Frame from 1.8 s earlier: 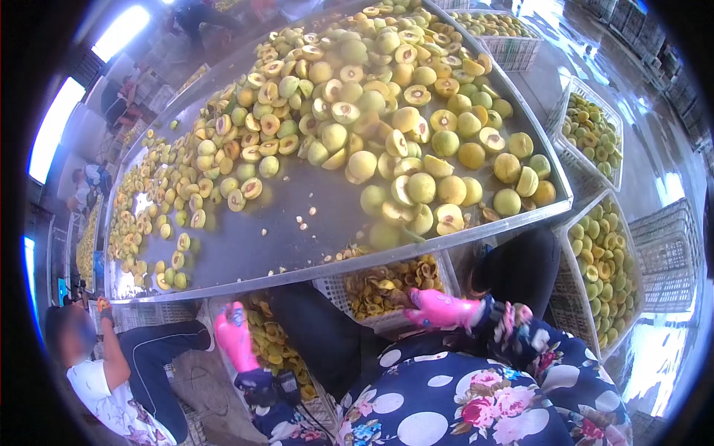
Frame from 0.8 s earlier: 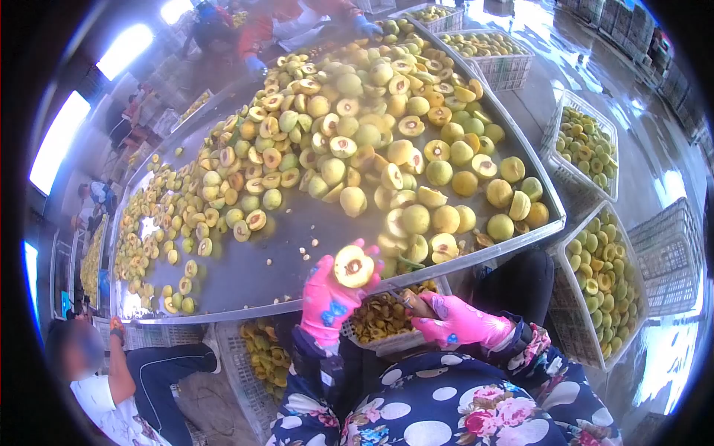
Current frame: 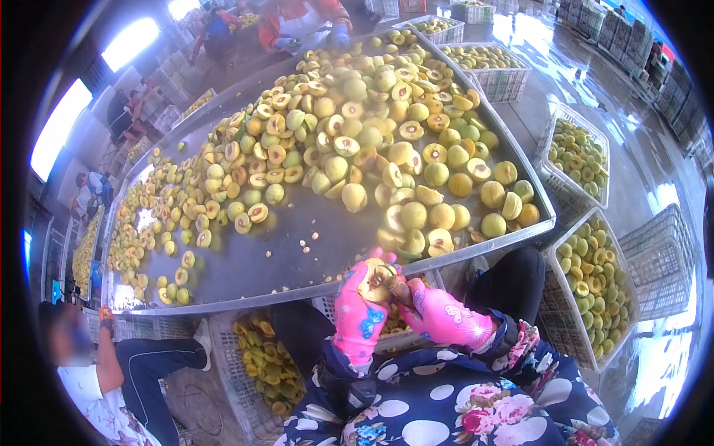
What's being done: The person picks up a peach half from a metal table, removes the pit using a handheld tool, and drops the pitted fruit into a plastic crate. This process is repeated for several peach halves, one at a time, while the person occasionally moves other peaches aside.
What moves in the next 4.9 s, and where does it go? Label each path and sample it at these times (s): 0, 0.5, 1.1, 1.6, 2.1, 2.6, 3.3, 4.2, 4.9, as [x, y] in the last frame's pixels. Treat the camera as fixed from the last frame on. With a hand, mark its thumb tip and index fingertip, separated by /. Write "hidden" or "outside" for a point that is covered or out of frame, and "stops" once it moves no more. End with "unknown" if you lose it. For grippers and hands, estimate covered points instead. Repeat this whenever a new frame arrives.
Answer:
pitting tool with wooden handle: [399, 290] [388, 292] [380, 297] [381, 304] [376, 305] [390, 289] [420, 310] [398, 267] [394, 304]
yellow-green peach half: [376, 281] [379, 276] [369, 278] [369, 285] [372, 287] [284, 305] hidden hidden hidden
yellow peach half: [354, 197] [354, 197] [354, 197] [354, 197] [354, 197] [354, 197] [353, 200] [377, 287] [370, 292]
left hand: [359, 265]/[377, 251] [373, 265]/[378, 256] [360, 266]/[361, 258] [365, 269]/[369, 266] [359, 271]/[365, 266] [263, 293]/[268, 285] [364, 204]/[357, 191] [351, 272]/[371, 262] [348, 275]/[371, 266]
right hand: [404, 312]/[403, 292] [394, 312]/[382, 288] [385, 321]/[389, 318] [389, 328]/[381, 319] [385, 324]/[398, 332] [391, 313]/[395, 319] [419, 322]/[427, 322] [389, 290]/[390, 270] [397, 330]/[397, 319]

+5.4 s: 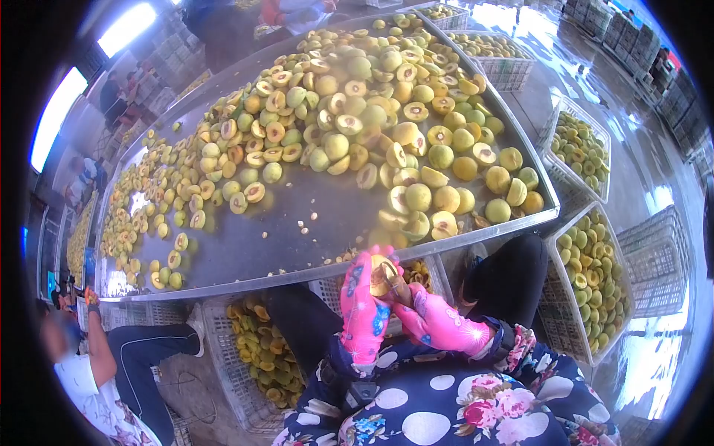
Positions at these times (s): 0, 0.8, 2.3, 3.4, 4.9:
pitting tool with wooden handle: [398, 287] [394, 292] [388, 297] hidden [423, 243]
yellow peach half: [238, 203] [238, 203] [238, 203] [238, 203] [396, 265]
left hand: [361, 257]/[375, 246] [367, 256]/[381, 255] [362, 265]/[373, 261] [220, 248]/[215, 243] [394, 258]/[413, 252]
right hand: [399, 313]/[397, 307] [400, 314]/[401, 307] [395, 317]/[393, 318] [424, 325]/[421, 315] [408, 275]/[411, 253]

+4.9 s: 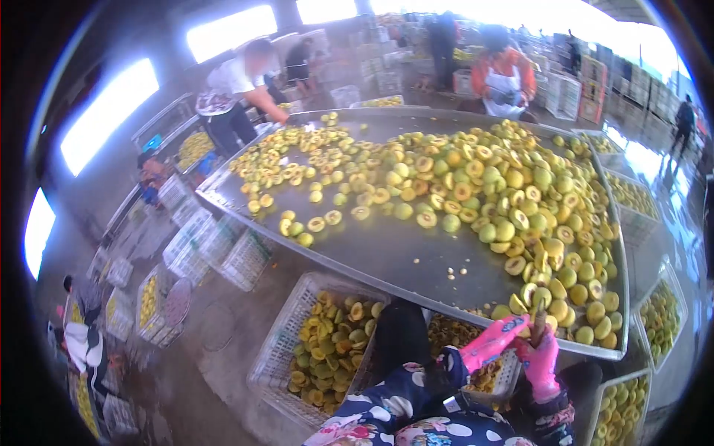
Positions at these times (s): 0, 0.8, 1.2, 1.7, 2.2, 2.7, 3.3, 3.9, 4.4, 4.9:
pitting tool with wooden handle: [539, 326] [514, 344] [510, 347] [506, 347] [495, 354] [496, 355] [500, 348] [500, 351] [507, 356] [512, 351]
yellow peach half: [522, 328] [502, 326] [495, 331] [496, 333] [496, 339] [493, 340] [497, 336] [455, 316] hidden hidden
left hand: [524, 322]/[533, 326] [495, 309]/[514, 313] [489, 312]/[505, 316] [492, 314]/[507, 315] [498, 319]/[506, 326] [496, 320]/[501, 328] [494, 315]/[504, 323] [454, 292]/[462, 298] [491, 225]/[482, 219] [475, 227]/[488, 236]
right hand: [516, 343]/[526, 329] [509, 359]/[507, 357] [503, 361]/[502, 359] [498, 363]/[498, 361] [491, 370]/[494, 364] [492, 368]/[490, 373] [500, 363]/[506, 376] [500, 366]/[496, 372] [501, 361]/[503, 370] [509, 361]/[504, 364]

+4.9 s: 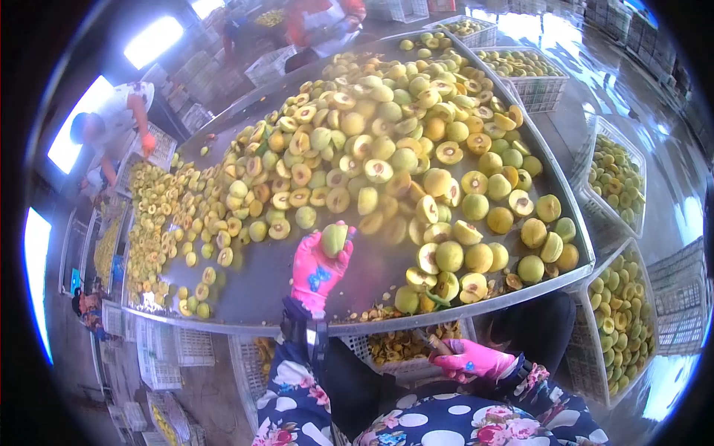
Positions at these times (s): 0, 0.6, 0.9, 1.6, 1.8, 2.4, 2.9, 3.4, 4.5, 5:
pitting tool with wooden handle: [436, 345] [434, 343] [446, 348] [487, 339] [487, 341] [484, 340] [489, 346] [449, 343] [423, 365] [420, 367]
green peach piece: [334, 239] [355, 321] [384, 318] [558, 198] [562, 210] [513, 208] stops
yellow peach half: hidden hidden hidden hidden hidden hidden [435, 262] [412, 341] [406, 360] [408, 359]
left hand: [310, 230]/[338, 225] [330, 308]/[374, 302] [359, 303]/[396, 298] [562, 203]/[553, 177] [564, 213]/[557, 189] [505, 227]/[494, 208] [442, 266]/[433, 248] [390, 325]/[422, 313] [385, 340]/[412, 334] [400, 338]/[417, 339]
right hand: [436, 362]/[436, 360] [431, 368]/[426, 359] [438, 368]/[434, 358] [483, 353]/[481, 353] [484, 357]/[481, 356] [482, 354]/[481, 356] [485, 364]/[478, 357] [447, 365]/[441, 352] [426, 387]/[430, 381] [426, 387]/[429, 378]

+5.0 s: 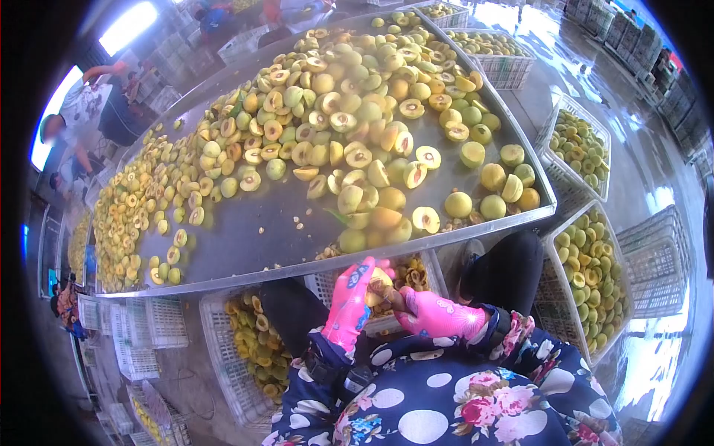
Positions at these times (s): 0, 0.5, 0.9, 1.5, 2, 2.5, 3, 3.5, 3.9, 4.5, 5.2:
pitting tool with wooden handle: [390, 297] [387, 300] [385, 302] [377, 302] [367, 297] [377, 300] [372, 299] [379, 292] [385, 287] [395, 277] [403, 249]
yellow peach half: [377, 285] [378, 283] [376, 284] [371, 285] [364, 280] [370, 284] [359, 285] [246, 331] hidden hidden hidden
yellow-green peach half: [350, 198] [350, 198] [350, 198] [350, 198] [350, 198] [350, 198] [350, 198] [350, 198] [350, 198] [326, 233] [368, 269]
left hand: [368, 261]/[385, 264] [366, 261]/[372, 261] [368, 266]/[374, 267] [362, 268]/[368, 267] [350, 263]/[360, 260] [360, 264]/[367, 264] [344, 268]/[351, 268] [232, 324]/[235, 313] [306, 218]/[298, 205] [300, 219]/[326, 209] [346, 251]/[371, 244]
right hand: [398, 317]/[401, 310] [394, 320]/[398, 317] [388, 322]/[396, 324] [382, 322]/[391, 328] [373, 317]/[392, 328] [383, 317]/[391, 321] [388, 308]/[388, 299] [417, 312]/[416, 306] [413, 312]/[416, 304] [400, 300]/[394, 294] [392, 267]/[395, 248]

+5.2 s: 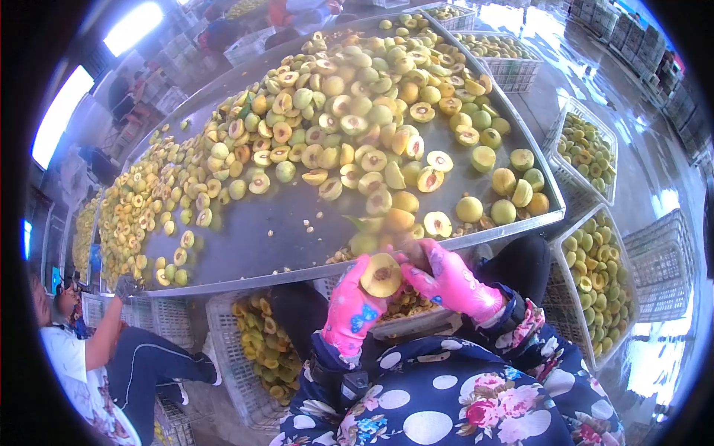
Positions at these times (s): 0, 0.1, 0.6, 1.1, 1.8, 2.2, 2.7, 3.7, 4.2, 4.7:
pitting tool with wooden handle: [416, 254] [422, 262] [402, 290] [399, 289] [394, 289] [389, 290] [393, 295] [384, 295] [383, 301] [378, 296]
left hand: [359, 256]/[384, 249] [351, 256]/[376, 248] [356, 264]/[378, 253] [362, 265]/[373, 253] [359, 258]/[371, 249] [356, 263]/[367, 252] [374, 263]/[381, 258] [364, 261]/[373, 254] [365, 268]/[379, 264] [354, 264]/[371, 252]
right hand: [406, 272]/[409, 253] [414, 285]/[412, 273] [406, 314]/[409, 310] [401, 313]/[403, 298] [395, 310]/[399, 297] [394, 313]/[398, 298] [396, 318]/[402, 315] [388, 315]/[407, 327] stops

